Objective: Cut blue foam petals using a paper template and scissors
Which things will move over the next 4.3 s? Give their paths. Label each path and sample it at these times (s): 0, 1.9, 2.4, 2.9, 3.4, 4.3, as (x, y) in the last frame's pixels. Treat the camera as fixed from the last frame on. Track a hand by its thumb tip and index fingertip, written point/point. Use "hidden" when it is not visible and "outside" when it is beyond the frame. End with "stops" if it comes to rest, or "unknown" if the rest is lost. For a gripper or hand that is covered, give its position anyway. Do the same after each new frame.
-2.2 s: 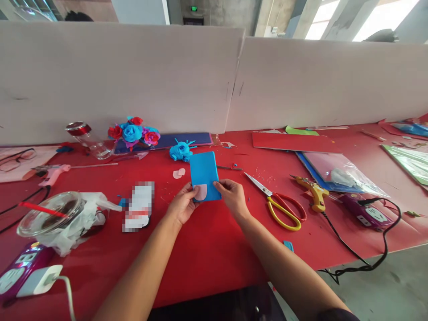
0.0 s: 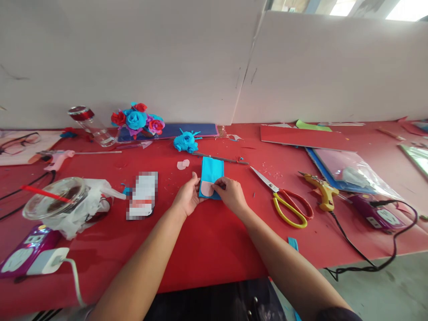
folded blue foam sheet: (213, 177) (198, 166) (170, 153) (172, 162) (171, 161) (174, 163)
pink paper petal template: (207, 188) (195, 180) (172, 166) (177, 173) (175, 173) (180, 174)
scissors with yellow and red handles: (282, 197) (284, 193) (215, 222) (202, 207) (199, 205) (206, 204)
left hand: (201, 172)/(209, 179) (198, 175)/(195, 169) (172, 163)/(168, 157) (179, 169)/(172, 165) (176, 169)/(170, 163) (182, 169)/(176, 164)
right hand: (214, 185)/(214, 187) (275, 202)/(279, 183) (207, 219)/(202, 214) (193, 199)/(195, 207) (192, 201)/(194, 207) (200, 201)/(199, 204)

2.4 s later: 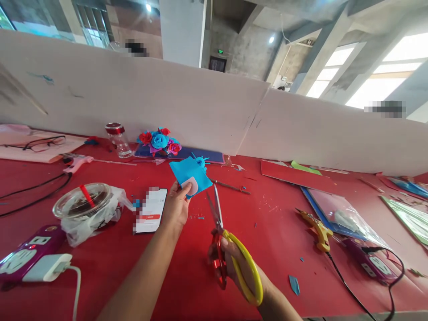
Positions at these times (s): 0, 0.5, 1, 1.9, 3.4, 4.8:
folded blue foam sheet: (191, 175) (190, 182) (190, 182) (193, 183) (203, 185) (216, 198)
pink paper petal template: (191, 186) (193, 193) (192, 193) (197, 194) (201, 197) (204, 207)
scissors with yellow and red handles: (226, 244) (212, 228) (210, 225) (215, 225) (226, 232) (261, 269)
left hand: (192, 183)/(187, 177) (196, 190)/(189, 185) (194, 189)/(188, 183) (199, 190)/(194, 185) (205, 192)/(200, 186) (211, 206)/(209, 186)
right hand: (221, 239)/(212, 235) (207, 219)/(206, 228) (206, 221)/(204, 227) (212, 222)/(209, 226) (219, 228)/(216, 229) (256, 254)/(239, 262)

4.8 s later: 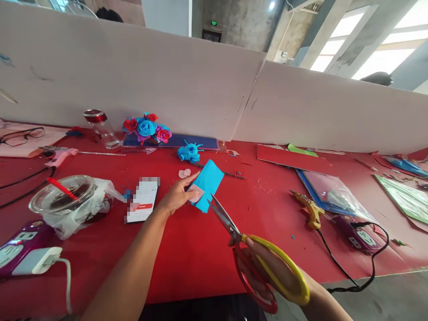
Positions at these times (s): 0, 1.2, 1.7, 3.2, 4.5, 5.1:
folded blue foam sheet: (207, 185) (212, 185) (212, 178) (219, 187) (215, 194) (214, 194)
pink paper petal template: (195, 193) (199, 192) (200, 193) (199, 198) (202, 203) (192, 192)
scissors with yellow and red handles: (249, 251) (247, 242) (243, 237) (243, 234) (238, 232) (225, 201)
left hand: (202, 192)/(201, 173) (204, 190)/(203, 176) (205, 190)/(202, 174) (202, 196)/(201, 175) (205, 202)/(204, 180) (197, 191)/(196, 176)
right hand: (246, 237)/(230, 244) (245, 225)/(230, 240) (241, 222)/(225, 233) (235, 232)/(230, 235) (229, 230)/(227, 231) unknown

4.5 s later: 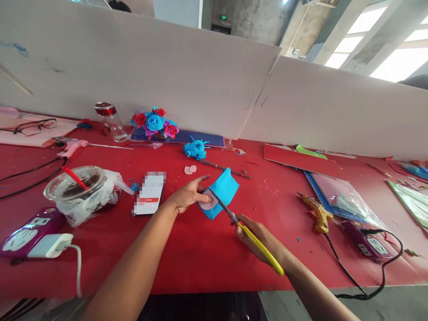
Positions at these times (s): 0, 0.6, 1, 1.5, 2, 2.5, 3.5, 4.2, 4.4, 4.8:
pink paper petal template: (208, 200) (199, 189) (204, 178) (206, 193) (188, 166) (183, 165) (185, 167) (184, 167) (184, 168) (196, 173)
scissors with yellow and red handles: (245, 231) (232, 199) (225, 182) (224, 182) (228, 182) (211, 200) (208, 200) (208, 200) (209, 202) (221, 201)
blue foam petal stack: hidden (198, 192) (204, 180) (206, 192) (190, 165) (185, 164) (186, 166) (185, 166) (186, 167) (196, 171)
left hand: (212, 199)/(210, 177) (203, 187)/(202, 173) (206, 175)/(202, 172) (209, 188)/(209, 185) (190, 168)/(186, 169) (184, 167)/(179, 168) (184, 170)/(181, 168) (183, 169)/(181, 167) (183, 169)/(182, 168) (195, 173)/(194, 172)

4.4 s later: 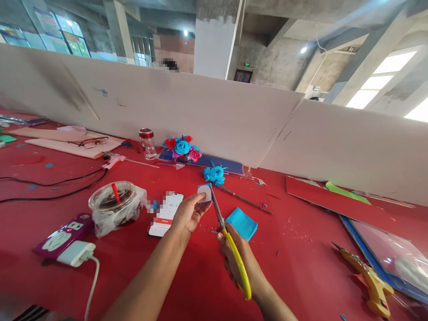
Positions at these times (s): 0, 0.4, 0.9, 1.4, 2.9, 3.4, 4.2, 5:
pink paper petal template: (205, 193) (215, 201) (220, 206) (217, 206) (218, 209) (218, 209) (212, 209) (212, 213)
scissors with yellow and red handles: (227, 236) (241, 238) (246, 241) (245, 242) (247, 244) stops
blue foam petal stack: (206, 193) (216, 199) (221, 205) (218, 205) (218, 208) (218, 208) (213, 209) (213, 213)
left hand: (204, 195)/(202, 193) (215, 201)/(213, 199) (221, 206)/(219, 204) (217, 205)/(217, 202) (219, 208)/(219, 206) (219, 208)/(220, 206) (214, 208)/(214, 205) (212, 213)/(214, 211)
right hand: (216, 232)/(217, 238) (238, 232)/(232, 245) (241, 236)/(235, 244) (238, 238)/(236, 248) (242, 241)/(237, 240) (239, 242)/(241, 252) (238, 245)/(238, 250) (242, 253)/(238, 246)

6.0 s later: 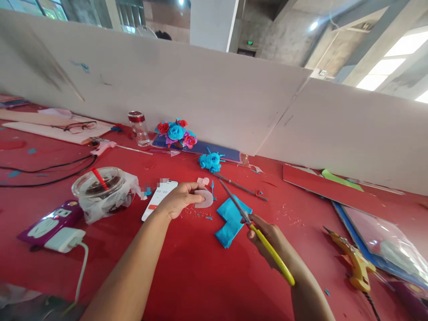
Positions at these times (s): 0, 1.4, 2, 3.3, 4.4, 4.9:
pink paper petal template: (204, 199) hidden (228, 199) (233, 196) (204, 231) (204, 231)
scissors with yellow and red handles: (254, 230) (295, 253) stops
blue foam petal stack: (205, 199) (223, 197) (222, 200) (226, 197) (220, 198) (225, 206)
left hand: (205, 199)/(208, 194) (223, 201)/(223, 198) (223, 203)/(223, 188) (231, 201)/(230, 194) (220, 198)/(218, 195) (225, 202)/(220, 196)
right hand: (243, 231)/(242, 226) (226, 202)/(225, 206) (227, 204)/(224, 206) (229, 202)/(224, 203) (230, 202)/(224, 204) (227, 204)/(225, 208)

